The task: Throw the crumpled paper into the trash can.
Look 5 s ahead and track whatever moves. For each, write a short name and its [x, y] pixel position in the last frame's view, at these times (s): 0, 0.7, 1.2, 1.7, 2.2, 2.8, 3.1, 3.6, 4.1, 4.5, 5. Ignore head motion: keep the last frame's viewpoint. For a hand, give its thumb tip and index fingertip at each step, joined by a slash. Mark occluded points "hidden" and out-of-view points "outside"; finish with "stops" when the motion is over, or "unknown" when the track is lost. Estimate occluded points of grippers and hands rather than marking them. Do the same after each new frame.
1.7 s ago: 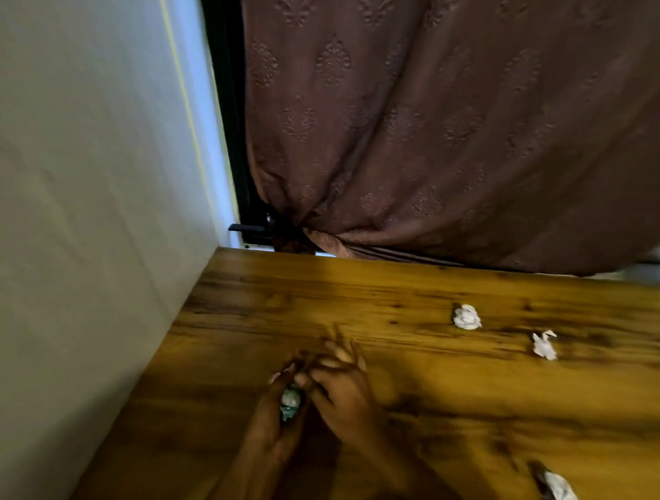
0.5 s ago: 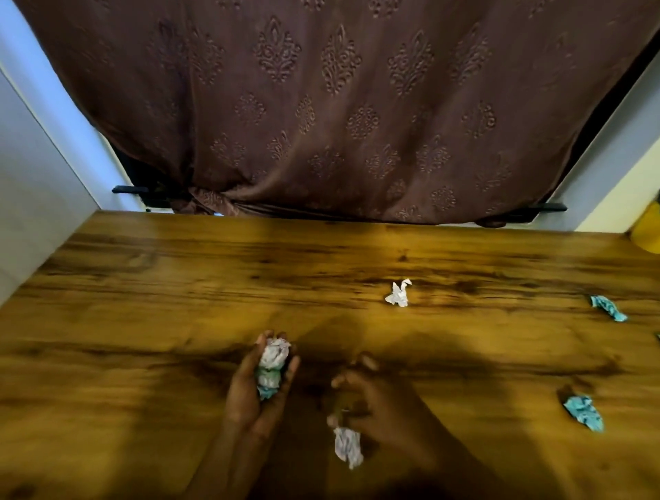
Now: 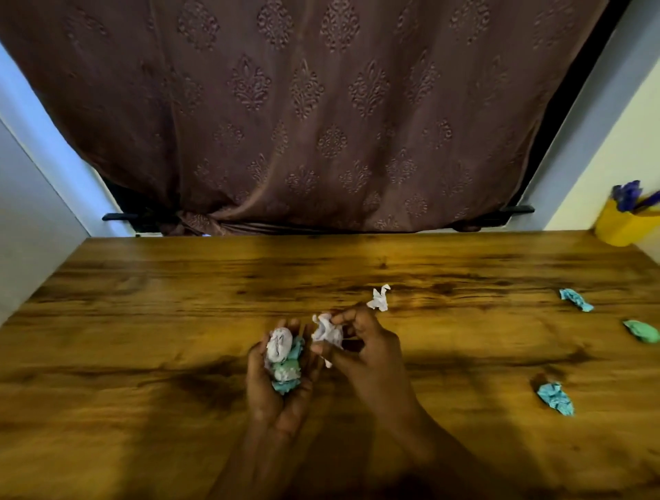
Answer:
bunch of crumpled paper: [272, 380] [310, 363] [344, 380] [423, 392] [489, 409] [541, 360] [560, 341] [605, 337] [658, 339] [618, 340] outside
round white crumpled paper: [272, 363] [305, 348] [345, 365] hidden hidden hidden hidden hidden hidden hidden hidden
long white crumpled paper: [327, 333] [319, 366] [357, 383] hidden hidden hidden hidden hidden hidden hidden hidden
small white crumpled paper: [379, 299] [378, 299] [359, 328] hidden hidden hidden hidden hidden hidden hidden hidden
blue crumpled paper: [556, 398] [556, 398] [556, 398] [537, 396] [513, 394] [552, 341] [565, 323] hidden hidden hidden hidden
thin blue crumpled paper: [576, 300] [576, 300] [576, 300] [576, 300] [576, 300] [576, 300] [572, 296] [598, 310] [605, 317] [611, 323] outside
green crumpled paper: [641, 331] [641, 331] [641, 331] [641, 331] [641, 331] [641, 331] [641, 331] [641, 331] [641, 331] [624, 329] [639, 331]
right hand: [309, 346]/[324, 324] [377, 306]/[381, 283] [367, 336]/[358, 326] [540, 379]/[542, 349] [513, 381]/[529, 382] [607, 331]/[599, 333] [583, 305]/[586, 292] [621, 320]/[612, 311] [628, 320]/[614, 311] [647, 332]/[632, 318] [659, 332]/[650, 319]

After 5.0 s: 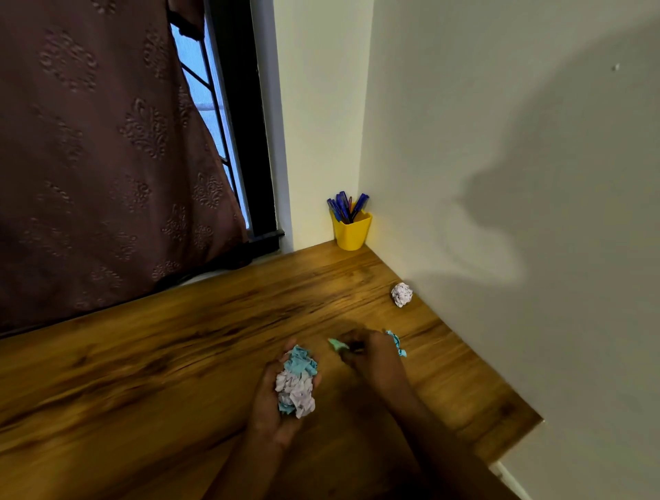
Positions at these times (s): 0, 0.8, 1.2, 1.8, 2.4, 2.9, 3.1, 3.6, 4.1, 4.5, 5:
bunch of crumpled paper: [296, 382] [307, 372] [306, 363] [305, 350] [305, 350] [361, 460] outside outside outside stops
green crumpled paper: [338, 345] [318, 342] [313, 330] [308, 316] [310, 326] outside hidden hidden hidden hidden hidden
blue crumpled paper: [397, 343] [385, 350] [329, 346] [320, 345] [322, 360] outside hidden hidden hidden hidden hidden
white crumpled paper ball: [401, 294] [401, 294] [401, 294] [401, 294] [399, 330] outside hidden hidden hidden hidden hidden
left hand: [274, 389]/[298, 347] [292, 369]/[311, 338] unknown
right hand: [341, 347]/[336, 335] [383, 344]/[380, 326] [318, 350]/[327, 343] [358, 319]/[363, 307] [386, 338]/[388, 335] outside unknown

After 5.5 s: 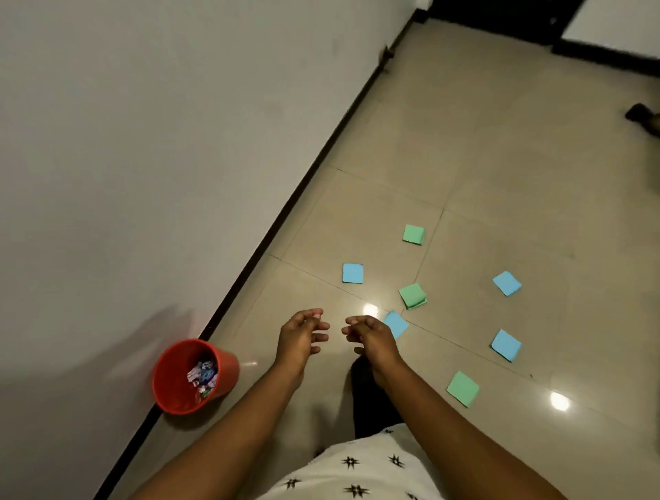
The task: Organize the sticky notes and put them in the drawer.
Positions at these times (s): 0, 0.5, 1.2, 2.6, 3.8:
blue sticky note: [353, 273] [353, 273] [349, 272] [370, 271] [365, 278]
green sticky note: [414, 296] [414, 296] [414, 296] [408, 290] [392, 275]
left hand: [316, 319]/[326, 313] [364, 226]/[369, 225] [354, 238]/[357, 237] [371, 257]/[370, 260] [368, 269]/[370, 269]
right hand: [354, 323]/[345, 323] [374, 246]/[372, 247] [355, 276]/[357, 265] [408, 295]/[421, 285] [404, 278]/[403, 273]

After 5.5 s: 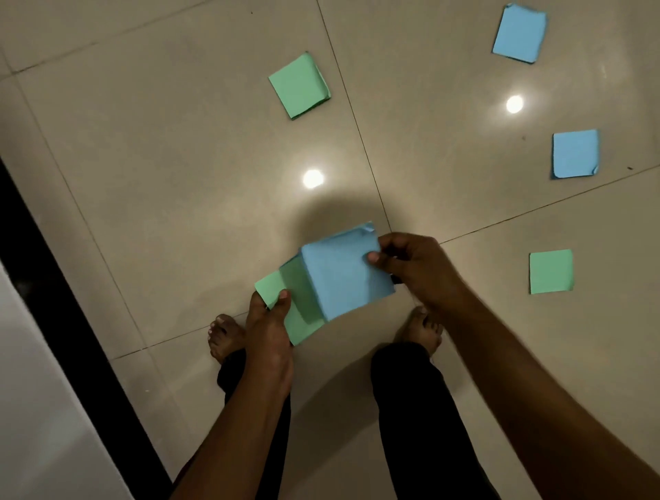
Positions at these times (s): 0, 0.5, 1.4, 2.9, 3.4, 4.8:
blue sticky note: [348, 271] [267, 271] [233, 158] hidden hidden hidden
green sticky note: [300, 86] [300, 86] [321, 136] [611, 160] [558, 131] hidden
blue sticky note: [575, 154] [575, 154] [575, 154] [575, 154] [565, 151] [573, 222]
left hand: [280, 285]/[278, 277] [256, 259]/[248, 253] [221, 148]/[211, 142] [629, 137]/[603, 127] [565, 115]/[559, 106] [596, 210]/[570, 201]
right hand: [368, 254]/[365, 252] [289, 215]/[295, 204] [315, 125]/[319, 90] [622, 181]/[633, 173] [568, 157]/[591, 162] [555, 273]/[577, 268]

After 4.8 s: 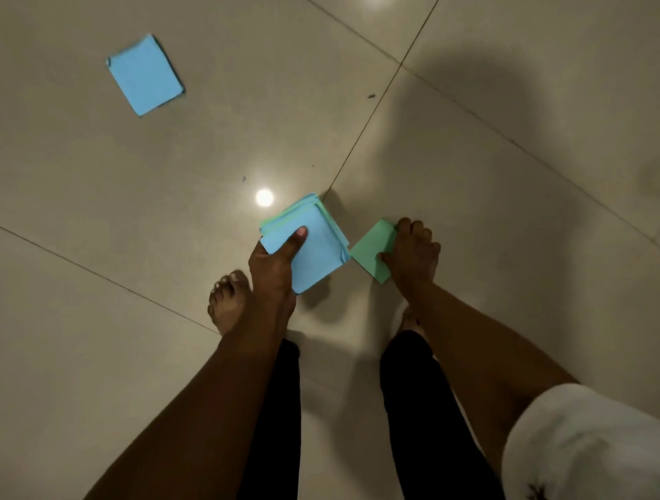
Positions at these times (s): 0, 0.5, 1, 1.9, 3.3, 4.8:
blue sticky note: [307, 245] [297, 253] hidden hidden hidden hidden
green sticky note: [375, 249] [380, 218] [202, 212] [127, 192] hidden hidden
blue sticky note: [145, 74] [145, 74] [145, 74] [189, 109] hidden hidden
left hand: [306, 229]/[293, 223] [288, 234]/[280, 231] [200, 203]/[194, 203] [104, 182]/[100, 180] unknown
right hand: [382, 254]/[402, 230] [401, 215]/[396, 213] [199, 177]/[227, 186] [190, 118]/[204, 98] unknown

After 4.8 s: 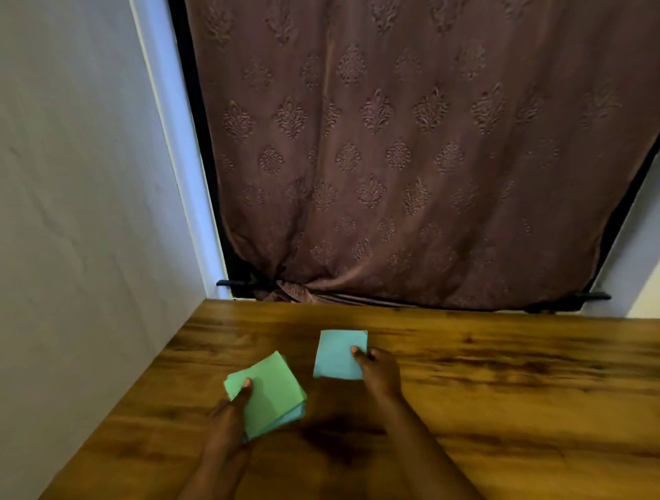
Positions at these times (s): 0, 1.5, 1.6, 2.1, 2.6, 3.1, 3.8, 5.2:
blue sticky note: hidden hidden hidden hidden hidden [299, 450] [355, 499] [463, 444]
green sticky note: hidden hidden hidden [385, 408] [412, 411] [382, 438] hidden [357, 471]
blue sticky note: hidden [341, 395] [349, 396] [417, 385] [468, 372] stops
green sticky note: [268, 393] [397, 375] stops
blue sticky note: [340, 354] [330, 372] stops
left hand: [254, 380]/[260, 382] [332, 371]/[331, 379] [342, 373]/[339, 375] [386, 371]/[380, 367] [397, 393]/[373, 395] [289, 438]/[298, 454] [343, 477]/[333, 465] [429, 455]/[408, 446]
right hand: [351, 346]/[352, 361] [344, 379]/[363, 380] [352, 386]/[374, 389] [431, 374]/[428, 381] [484, 368]/[486, 369] [392, 424]/[397, 421] [378, 483]/[390, 473] [553, 444]/[558, 448]

